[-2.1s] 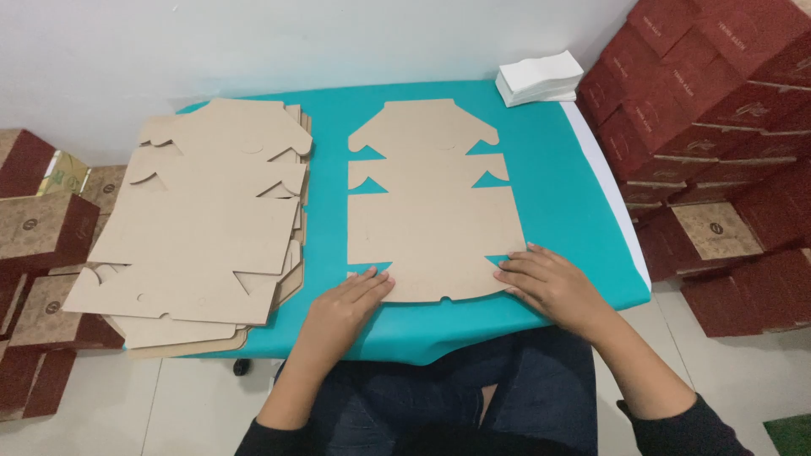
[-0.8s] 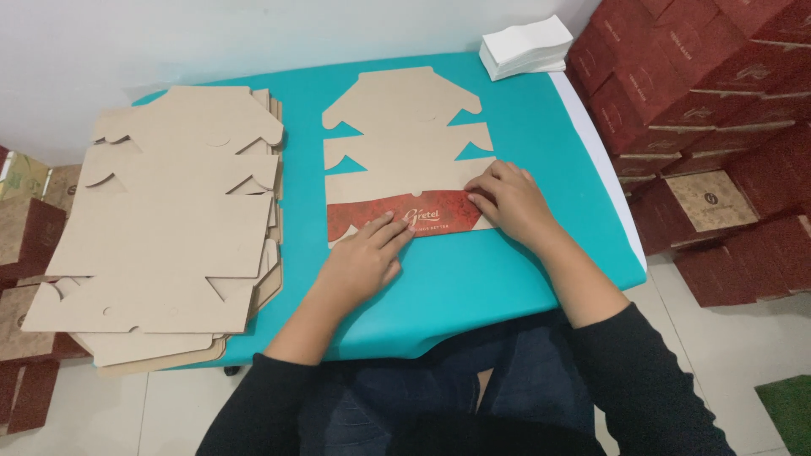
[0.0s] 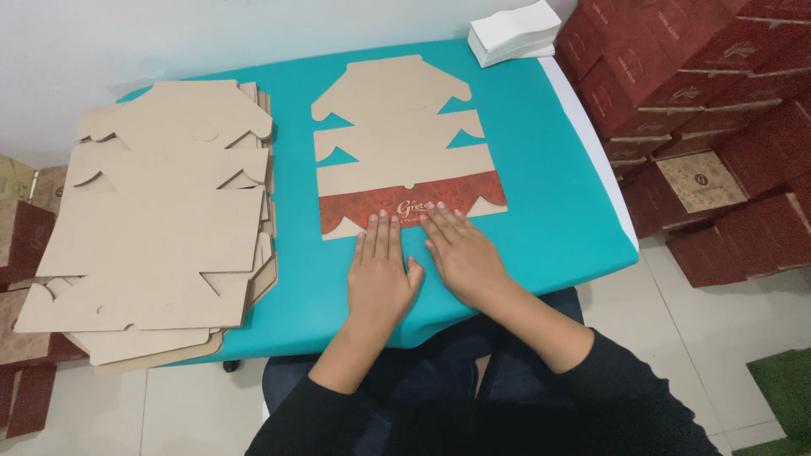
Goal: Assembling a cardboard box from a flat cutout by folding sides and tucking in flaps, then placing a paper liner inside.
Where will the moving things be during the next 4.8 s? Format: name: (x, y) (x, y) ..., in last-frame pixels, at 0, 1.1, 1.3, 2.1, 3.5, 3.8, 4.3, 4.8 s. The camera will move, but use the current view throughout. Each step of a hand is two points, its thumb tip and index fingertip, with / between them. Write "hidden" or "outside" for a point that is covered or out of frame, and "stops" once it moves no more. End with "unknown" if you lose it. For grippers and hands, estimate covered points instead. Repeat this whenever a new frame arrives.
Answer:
left hand: (410, 260)/(394, 219) (385, 241)/(369, 181) (383, 241)/(369, 201) (317, 223)/(211, 170) (375, 184)/(380, 177) (400, 209)/(385, 179) (412, 220)/(381, 180) (414, 225)/(381, 180)
right hand: (426, 244)/(421, 219) (469, 237)/(468, 211) (469, 232)/(480, 181) (495, 158)/(492, 148) (458, 126)/(458, 114) (426, 169)/(411, 151) (408, 203)/(400, 189) (458, 182)/(453, 177)

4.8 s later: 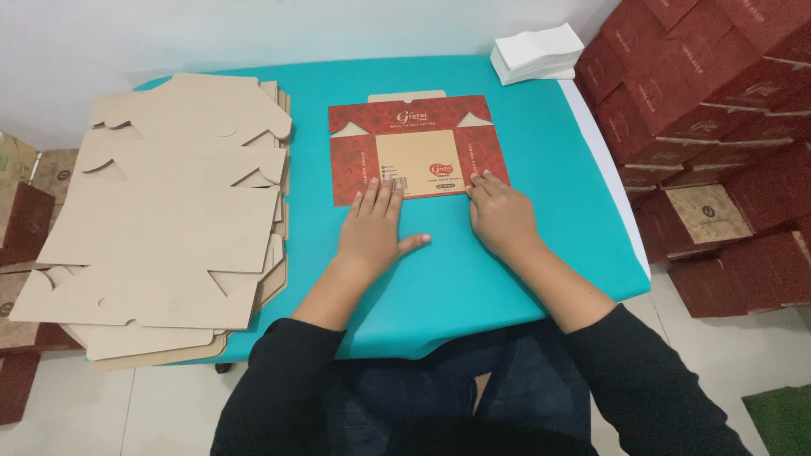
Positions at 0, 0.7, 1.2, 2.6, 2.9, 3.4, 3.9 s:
red and tan cardboard box cutout: (416, 148) (419, 146) (444, 106) (441, 143) (436, 143) (426, 144) (426, 141)
left hand: (429, 236)/(398, 189) (357, 167)/(332, 151) (399, 191)/(322, 111) (381, 170)/(340, 107) (376, 183)/(331, 126) (377, 189)/(370, 162) (407, 208)/(398, 194)
right hand: (474, 196)/(470, 191) (490, 180)/(511, 152) (523, 153)/(551, 107) (515, 161)/(544, 115) (493, 175)/(528, 116) (489, 185)/(471, 155) (438, 222)/(421, 206)

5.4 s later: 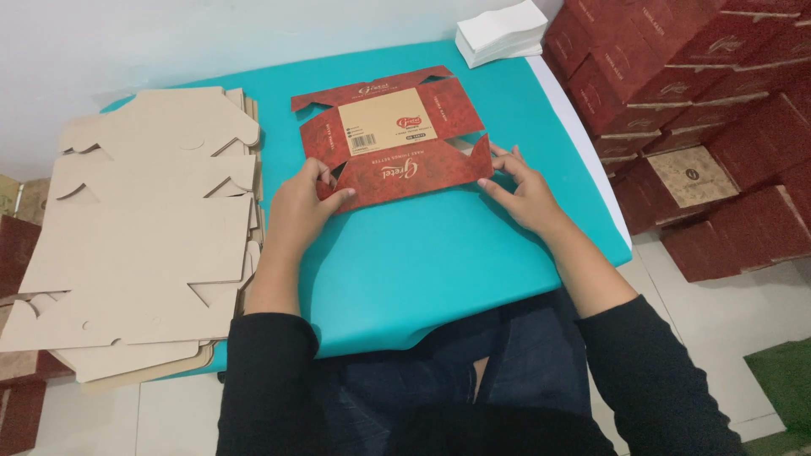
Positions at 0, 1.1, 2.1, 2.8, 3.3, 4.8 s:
red and tan cardboard box cutout: (390, 137) (398, 120) (387, 116) (390, 111) (390, 113) (385, 126)
left hand: (352, 197)/(327, 186) (342, 176)/(313, 128) (332, 156)/(278, 112) (378, 194)/(354, 136) (385, 201)/(377, 162) (382, 207)/(390, 194)
right hand: (476, 183)/(481, 176) (473, 155)/(469, 137) (457, 169)/(491, 100) (461, 151)/(457, 131) (432, 186)/(428, 146) (406, 212)/(398, 195)

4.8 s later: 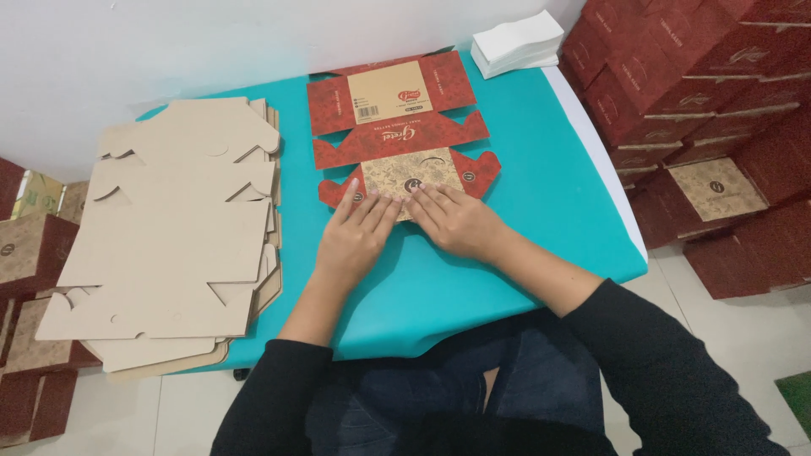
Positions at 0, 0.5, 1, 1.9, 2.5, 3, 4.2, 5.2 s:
red and tan cardboard box cutout: (398, 134) (390, 116) (419, 46) (364, 38) (426, 145) (419, 164) stops
left hand: (393, 212)/(401, 200) (352, 182)/(359, 163) (365, 57)/(368, 50) (213, 71)/(227, 58) (329, 187)/(299, 165) (294, 200)/(306, 188) (322, 240)/(325, 219) (315, 221)/(295, 200)
right hand: (416, 218)/(409, 201) (514, 153)/(514, 135) (474, 130)/(468, 114) (455, 62)/(496, 44) (509, 138)/(528, 123) (517, 161)/(529, 115) (383, 232)/(379, 212) (356, 217)/(341, 212)

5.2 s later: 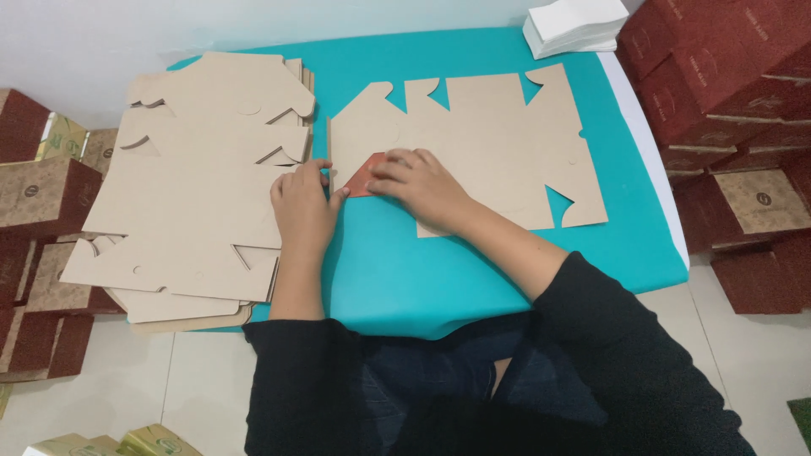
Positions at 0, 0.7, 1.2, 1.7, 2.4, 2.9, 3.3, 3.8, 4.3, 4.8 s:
left hand: (345, 194)/(327, 170) (343, 191)/(323, 155) (401, 203)/(404, 177) (407, 192)/(399, 184) (413, 188)/(397, 188) (411, 190)/(400, 189) (410, 190)/(399, 189) (414, 188)/(411, 181) (451, 191)/(448, 176) (452, 184)/(443, 179)
right hand: (390, 194)/(375, 187) (418, 195)/(409, 193) (469, 169)/(448, 155) (455, 202)/(449, 192) (453, 183)/(462, 184) (443, 192)/(439, 193) (467, 197)/(463, 195) (487, 188)/(476, 184) (555, 182)/(534, 170) (553, 198)/(538, 176)

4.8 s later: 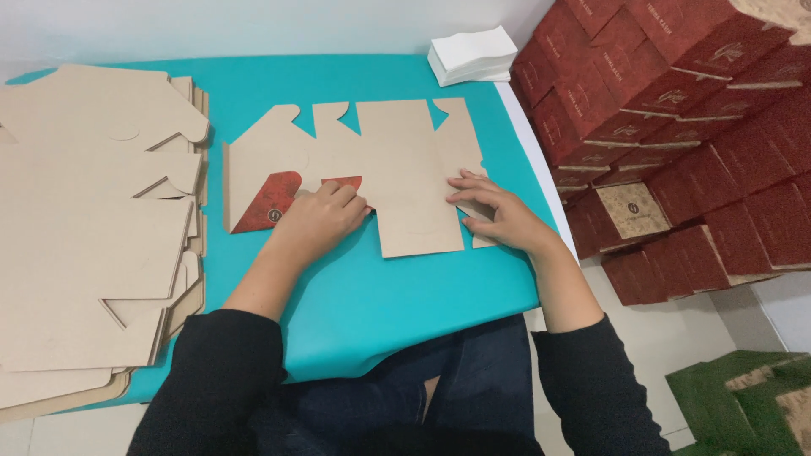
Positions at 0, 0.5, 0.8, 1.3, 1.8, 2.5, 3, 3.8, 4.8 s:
left hand: (363, 212)/(353, 207) (366, 217)/(359, 212) (376, 214)/(359, 213) (376, 205)/(368, 196) (374, 225)/(371, 222) (374, 226)/(375, 221) (374, 224)/(370, 224) (376, 215)/(374, 216) (465, 227)/(458, 209)
right hand: (462, 222)/(446, 201) (459, 215)/(448, 208) (450, 202)/(460, 203) (448, 205)/(436, 196) (437, 215)/(418, 206) (436, 210)/(436, 211) (465, 201)/(463, 208) (508, 221)/(498, 209) (484, 201)/(481, 194)

